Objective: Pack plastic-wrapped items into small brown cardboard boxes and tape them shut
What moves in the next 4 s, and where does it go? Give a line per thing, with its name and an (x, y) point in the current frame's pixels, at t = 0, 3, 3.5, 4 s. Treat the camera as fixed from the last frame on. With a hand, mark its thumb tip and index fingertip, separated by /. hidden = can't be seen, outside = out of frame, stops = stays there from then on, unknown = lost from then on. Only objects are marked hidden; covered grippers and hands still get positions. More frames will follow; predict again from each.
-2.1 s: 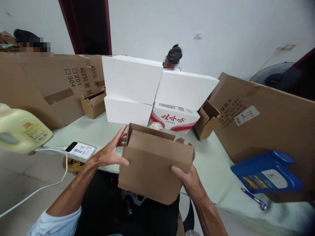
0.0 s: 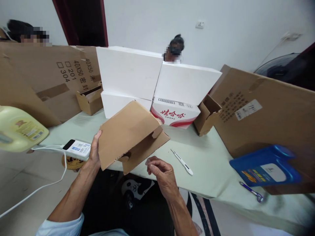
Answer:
small brown cardboard box: (132, 136) hidden hidden (127, 149)
right hand: (148, 165)/(148, 167) (154, 123)/(156, 125) (153, 122)/(156, 125) (158, 127)/(153, 125)

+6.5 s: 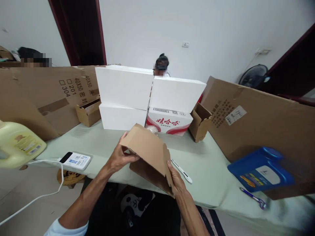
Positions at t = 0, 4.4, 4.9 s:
small brown cardboard box: (149, 157) (213, 120) (213, 120)
small brown cardboard box: (89, 112) (62, 131) (54, 130)
left hand: (137, 155)/(130, 132) (71, 128)/(69, 122) (66, 125)/(65, 120)

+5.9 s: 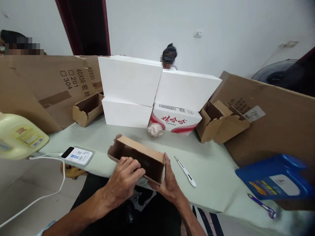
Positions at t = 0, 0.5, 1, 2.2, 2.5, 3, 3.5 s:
small brown cardboard box: (138, 161) (149, 167) (144, 171) (144, 177) (143, 176) (144, 175) (146, 173)
left hand: (136, 169)/(144, 171) (113, 169)/(130, 153) (117, 181)/(126, 148) (111, 188)/(127, 156) (110, 188)/(126, 156) (109, 187)/(126, 156) (116, 184)/(124, 151)
right hand: (150, 179)/(166, 152) (172, 156)/(165, 158) (175, 158)/(172, 152) (165, 122)/(164, 126) (158, 128)/(157, 131) (153, 136)/(153, 132) (158, 130)/(158, 127)

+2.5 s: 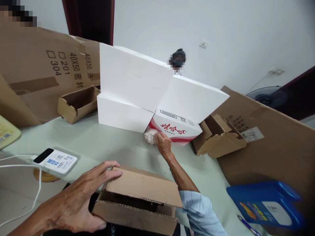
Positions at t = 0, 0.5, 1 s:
left hand: (94, 212)/(119, 173) (93, 211)/(119, 172) (102, 209)/(117, 166)
right hand: (155, 135)/(154, 137) (149, 142)/(149, 138) (156, 138)/(156, 135)

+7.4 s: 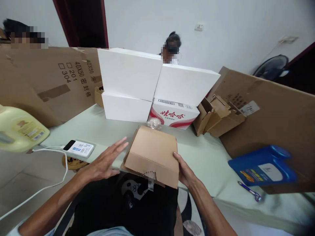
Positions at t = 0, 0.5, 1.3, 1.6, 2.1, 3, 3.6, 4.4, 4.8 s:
small brown cardboard box: (153, 157) (149, 170) (144, 173) (144, 170) (141, 170) (143, 172) (139, 170) stops
left hand: (118, 167)/(127, 142) (122, 175)/(132, 147) (120, 178)/(130, 150) (118, 177)/(130, 149) (118, 179)/(130, 150) (117, 180)/(129, 152) (109, 178)/(122, 149) stops

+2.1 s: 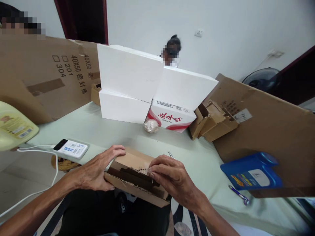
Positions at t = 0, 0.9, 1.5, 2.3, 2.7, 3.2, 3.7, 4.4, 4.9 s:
small brown cardboard box: (138, 176) (140, 177) (135, 175) (138, 173) (137, 173) (138, 159) (142, 160) (152, 165) (156, 166)
left hand: (112, 183)/(127, 154) (112, 184)/(125, 155) (103, 182)/(119, 152) (103, 182)/(119, 151) (102, 182)/(118, 152) (113, 171)/(120, 140) (118, 175)/(132, 150) (123, 164)/(120, 147) (129, 160)/(130, 134)
right hand: (151, 171)/(148, 177) (157, 164)/(161, 164) (159, 122)/(159, 124) (152, 128)/(152, 126) (151, 132)/(150, 127) (164, 135)/(163, 130) (151, 175)/(150, 158) (182, 166)/(184, 152) (184, 164)/(191, 158)

